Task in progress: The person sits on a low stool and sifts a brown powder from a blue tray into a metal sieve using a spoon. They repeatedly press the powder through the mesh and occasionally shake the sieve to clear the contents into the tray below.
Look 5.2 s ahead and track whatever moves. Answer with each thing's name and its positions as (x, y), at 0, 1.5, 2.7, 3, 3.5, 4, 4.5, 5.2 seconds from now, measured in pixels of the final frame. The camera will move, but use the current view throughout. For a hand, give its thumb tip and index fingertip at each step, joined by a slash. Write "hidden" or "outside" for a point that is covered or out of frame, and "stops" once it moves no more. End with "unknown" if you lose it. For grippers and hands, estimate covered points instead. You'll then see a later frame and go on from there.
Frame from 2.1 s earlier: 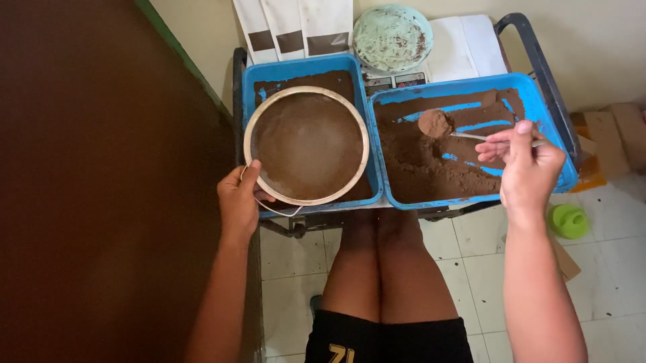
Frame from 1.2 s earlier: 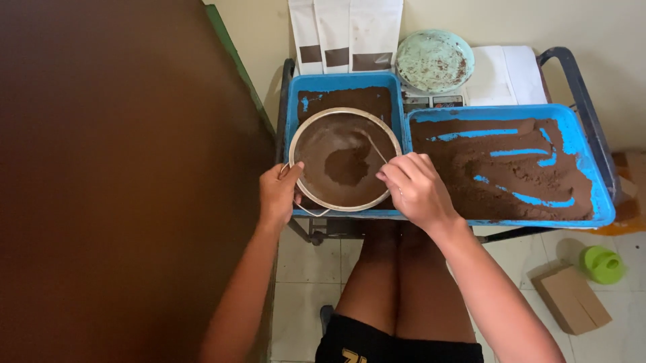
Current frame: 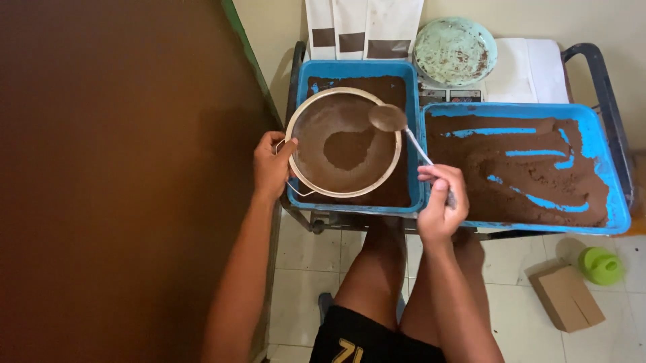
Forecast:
long metal spoon: (417, 148) (395, 121) (396, 122) (388, 130) (372, 139) (371, 145) (374, 141) (374, 136)
right hand: (443, 177)/(425, 166) (413, 130)/(402, 122) (412, 128)/(403, 127) (400, 129)/(392, 126) (388, 137)/(378, 136) (376, 146)/(373, 146) (383, 141)/(378, 143) (386, 137)/(380, 138)

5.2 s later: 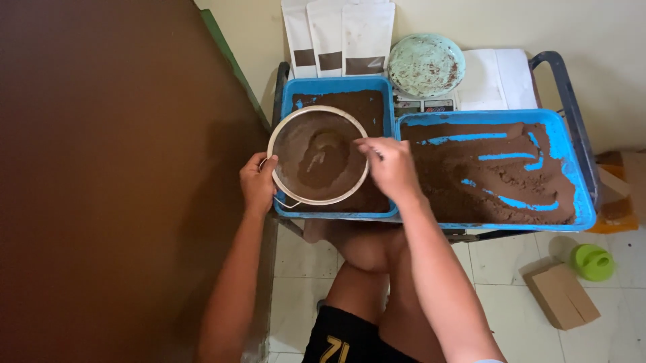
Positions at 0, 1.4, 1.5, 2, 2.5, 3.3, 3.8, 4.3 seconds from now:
right hand: (361, 147)/(356, 148) (351, 154)/(343, 149) (354, 150)/(346, 145) (359, 148)/(352, 148) (354, 155)/(348, 153) (374, 143)/(363, 139) (363, 153)/(357, 152) (367, 153)/(362, 153)

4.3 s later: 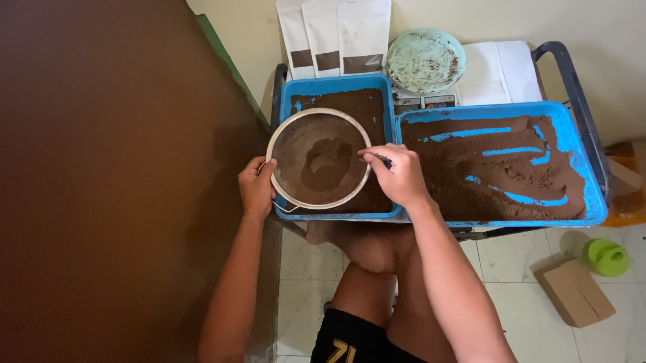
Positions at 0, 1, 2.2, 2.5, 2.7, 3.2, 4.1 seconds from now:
round metal sieve: (319, 158) (317, 157) (320, 158) (319, 157) (319, 158) (318, 155) (323, 145)
long metal spoon: (355, 155) (358, 154) (360, 137) (358, 138) (354, 145) (357, 144) (367, 129)
right hand: (366, 155)/(362, 156) (373, 148)/(364, 147) (371, 146)/(361, 139) (373, 144)/(361, 138) (366, 149)/(358, 146) (364, 147)/(358, 144) (378, 138)/(372, 133)

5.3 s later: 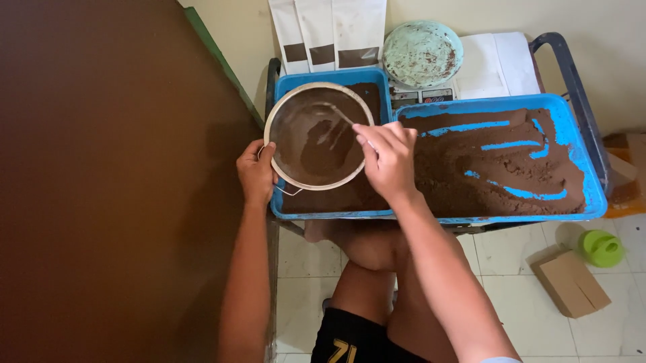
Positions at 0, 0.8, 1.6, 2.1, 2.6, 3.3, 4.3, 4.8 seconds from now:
round metal sieve: (319, 136) (321, 143) (323, 148) stops
long metal spoon: (349, 122) (340, 147) (333, 150) (353, 158) (339, 154) (353, 127) (339, 154) (338, 147)
right hand: (361, 134)/(354, 127) (341, 152)/(336, 151) (334, 153)/(331, 152) (354, 158)/(354, 161) (341, 160)/(337, 159) (363, 141)/(351, 134) (346, 156)/(340, 160) (346, 151)/(337, 145)

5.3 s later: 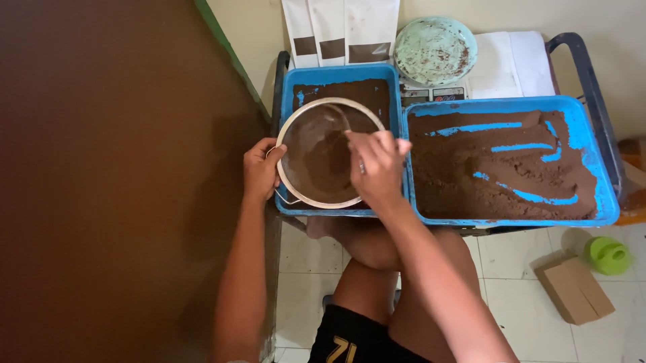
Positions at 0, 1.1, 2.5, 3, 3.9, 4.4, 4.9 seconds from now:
long metal spoon: (347, 128) (345, 169) (341, 146) (343, 135) (357, 136) (355, 135) (338, 152)
right hand: (354, 142)/(345, 135) (351, 170)/(348, 170) (344, 155)/(340, 152) (348, 148)/(341, 144) (370, 146)/(358, 144) (361, 145)/(354, 143) (357, 165)/(341, 163)

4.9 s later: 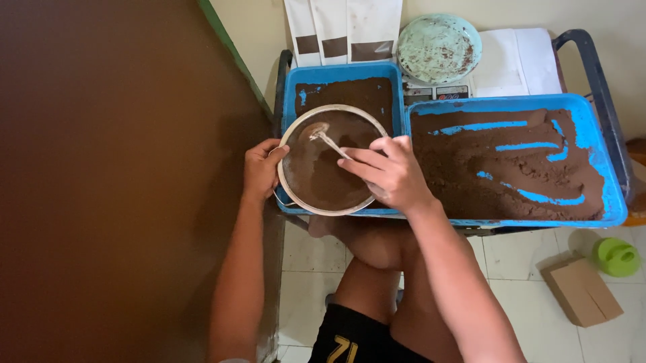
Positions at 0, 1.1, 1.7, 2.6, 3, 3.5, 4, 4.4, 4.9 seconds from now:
round metal sieve: (333, 159) (328, 141) (315, 121) (310, 118) (298, 117) (320, 137) (326, 134) (338, 141) (331, 136)
long metal spoon: (339, 150) (370, 131) (422, 118) (420, 109) (429, 92) (421, 85) (423, 83) stops
left hand: (284, 148)/(285, 146) (278, 142)/(281, 142) (271, 138)/(269, 135) (269, 141)/(265, 137) (264, 149)/(259, 143) (283, 169)/(276, 155) (288, 168)/(279, 152) (294, 167)/(288, 153) (288, 162)/(284, 148)
right hand: (358, 164)/(342, 161) (381, 142)/(370, 137) (450, 118)/(434, 116) (425, 121)/(420, 119) (444, 109)/(432, 105) (422, 95)/(409, 98) (419, 101)/(405, 104) stops

